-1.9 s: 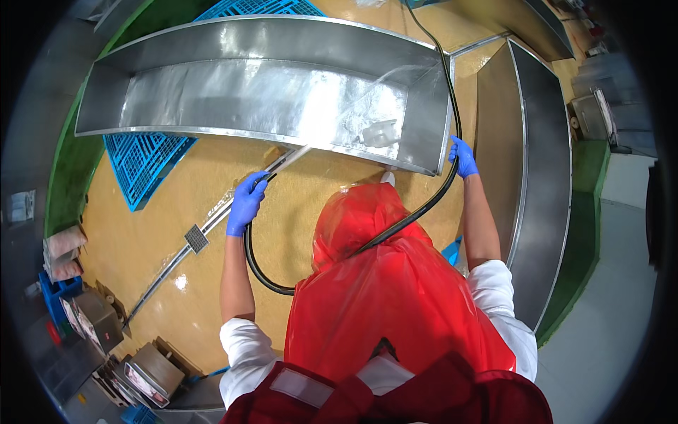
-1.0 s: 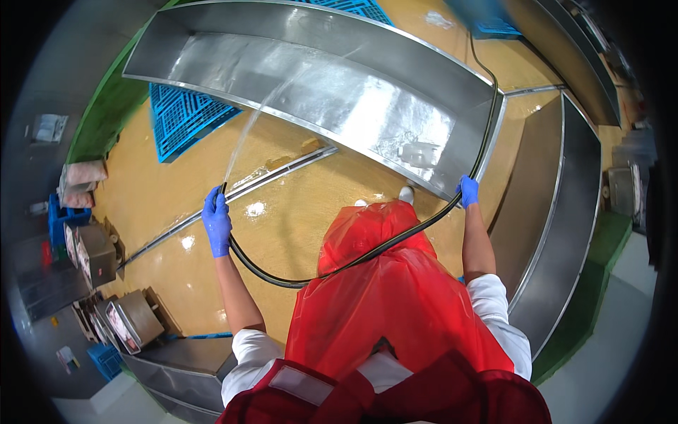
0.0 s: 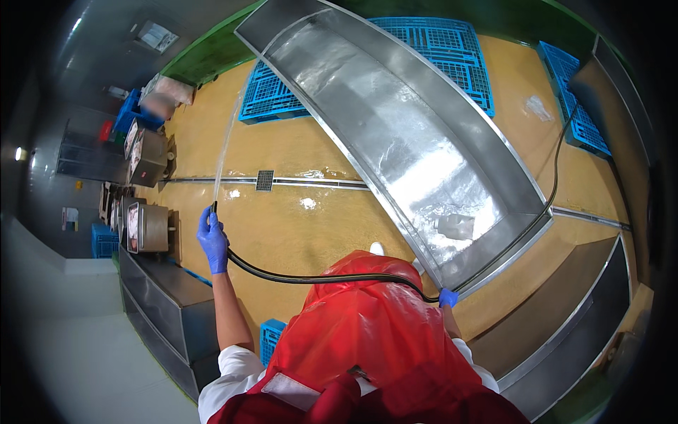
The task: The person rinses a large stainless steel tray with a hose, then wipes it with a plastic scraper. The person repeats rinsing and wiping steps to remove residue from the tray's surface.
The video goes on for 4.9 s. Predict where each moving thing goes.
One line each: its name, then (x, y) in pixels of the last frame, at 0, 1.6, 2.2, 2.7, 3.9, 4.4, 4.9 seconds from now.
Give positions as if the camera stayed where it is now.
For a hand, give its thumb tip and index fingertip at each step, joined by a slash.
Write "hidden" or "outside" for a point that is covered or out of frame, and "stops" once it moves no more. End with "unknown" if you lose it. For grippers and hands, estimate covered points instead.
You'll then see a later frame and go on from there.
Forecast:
black rubber hose: (344, 278) (306, 247) (292, 237) (292, 236) (288, 234) (290, 230) (315, 226)
left hand: (214, 214)/(214, 208) (221, 165)/(223, 161) (208, 164)/(210, 160) (209, 166)/(210, 163) (198, 168)/(200, 164) (194, 176)/(195, 173) (204, 178)/(204, 176)
right hand: (446, 289)/(451, 291) (465, 253)/(465, 252) (437, 231)/(437, 231) (436, 236)/(436, 235) (435, 234)/(436, 232) (438, 234)/(440, 234) (459, 231)/(461, 230)

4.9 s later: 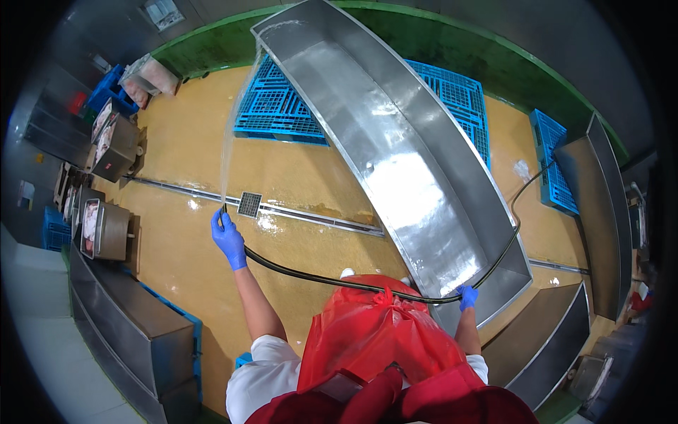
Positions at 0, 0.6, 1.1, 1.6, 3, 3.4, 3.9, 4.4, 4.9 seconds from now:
black rubber hose: (355, 285) (399, 290) (414, 288) (416, 286) (510, 276) (524, 263) (505, 268) (504, 236) (511, 254)
left hand: (225, 215)/(224, 211) (283, 220)/(278, 215) (303, 215)/(296, 212) (315, 211)/(307, 205) (493, 221)/(492, 227) (501, 255)/(498, 242) (506, 250)/(498, 248) (402, 272)/(397, 278) (345, 326)/(339, 331)
right hand: (464, 285)/(464, 284) (480, 283)/(481, 280) (478, 284)/(483, 284) (474, 280)/(478, 279) (498, 239)/(492, 253) (511, 213)/(509, 237) (489, 184)/(484, 192) (480, 198)/(478, 201) (480, 189)/(477, 190)

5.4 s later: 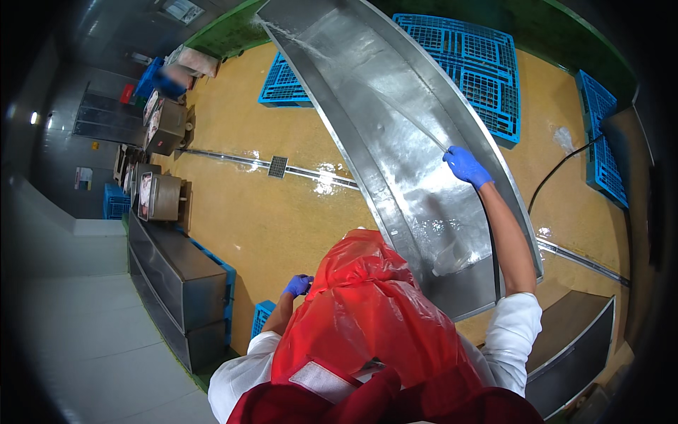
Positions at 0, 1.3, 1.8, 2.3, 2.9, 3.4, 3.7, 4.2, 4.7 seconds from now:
black rubber hose: (494, 249) (481, 252) (485, 252) (480, 246) (484, 249) (485, 243) (486, 240) stops
left hand: (313, 279)/(312, 282) (322, 281)/(320, 280) (325, 280)/(324, 279) stops
right hand: (446, 157)/(449, 158) (455, 158)/(455, 162) (462, 157)/(464, 159) (455, 155)/(456, 158) (459, 158)/(461, 158) (457, 143)/(460, 148) (456, 140)/(456, 144) (463, 142)/(462, 145) (457, 128)/(456, 132)

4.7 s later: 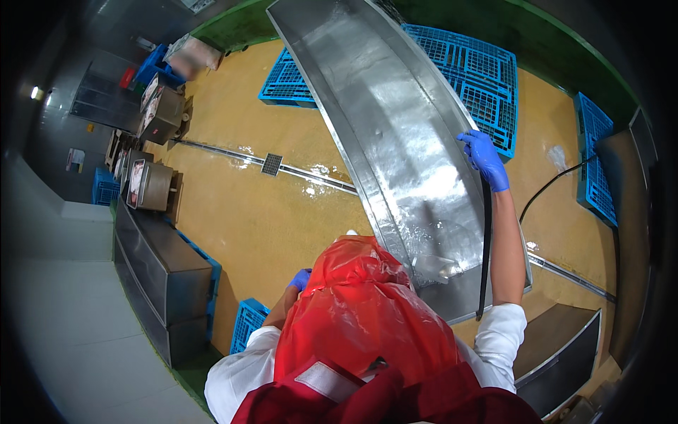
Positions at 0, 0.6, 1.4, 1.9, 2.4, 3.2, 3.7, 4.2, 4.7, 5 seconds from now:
black rubber hose: (487, 244) (482, 240) (477, 239) (476, 241) (477, 241) (462, 246) (458, 248) (455, 249) (539, 222) (539, 220)
left hand: (320, 277)/(318, 275) (321, 278)/(319, 276) (323, 276)/(321, 275) (322, 276)/(322, 275) (324, 275)/(324, 274) (325, 276)/(324, 277) (326, 275)/(326, 277) (324, 275)/(324, 277) (316, 263)/(318, 266) (316, 254)/(317, 257)
right hand: (461, 136)/(460, 140) (440, 144)/(439, 147) (441, 142)/(441, 147) (440, 144)/(440, 147) (441, 144)/(441, 148) (423, 161)/(422, 163) (418, 162)/(416, 165) (417, 160)/(415, 162) (393, 165)/(394, 170) (396, 159)/(397, 165)

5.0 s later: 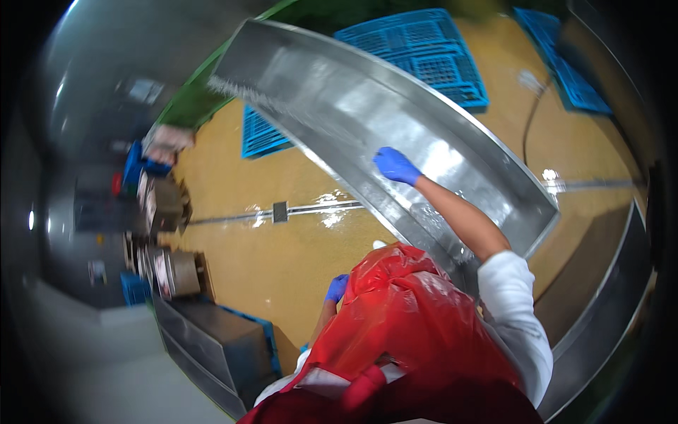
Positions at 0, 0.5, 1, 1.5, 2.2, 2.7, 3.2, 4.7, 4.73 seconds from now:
black rubber hose: (527, 143) (442, 203) (435, 199) (437, 199) (391, 209) (389, 239) (372, 247) (361, 244) (358, 243)
left hand: (349, 278)/(351, 280) (360, 290)/(361, 293) (363, 289)/(364, 291) (361, 288)/(364, 289) (348, 187)/(365, 181) (313, 195)/(338, 195) (239, 210)/(246, 190) (266, 186)/(270, 183) (264, 184)/(269, 181)
right hand: (373, 161)/(377, 165) (378, 158)/(381, 162) (377, 158)/(380, 161) (380, 156)/(379, 160) (314, 172)/(332, 171) (404, 173)/(414, 158) (505, 263)/(500, 267) (472, 177)/(473, 183) (471, 178)/(471, 184)

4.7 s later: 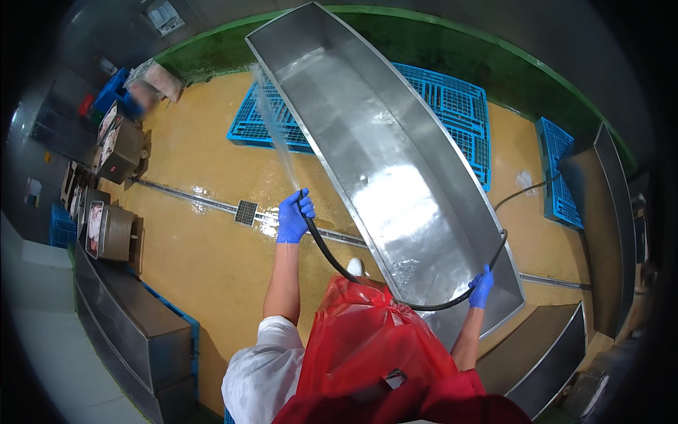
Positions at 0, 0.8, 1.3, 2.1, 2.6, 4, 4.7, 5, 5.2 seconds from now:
black rubber hose: (381, 295) (359, 279) (356, 277) (356, 278) (357, 277) (353, 284) (357, 285) (352, 281) (351, 281)
left hand: (297, 192)/(305, 192) (286, 170)/(294, 169) (283, 168)/(290, 166) (282, 169)/(290, 167) (274, 177)/(283, 173) (248, 210)/(251, 215) (243, 244)/(244, 244) (230, 209)/(230, 210) (227, 196)/(226, 196)

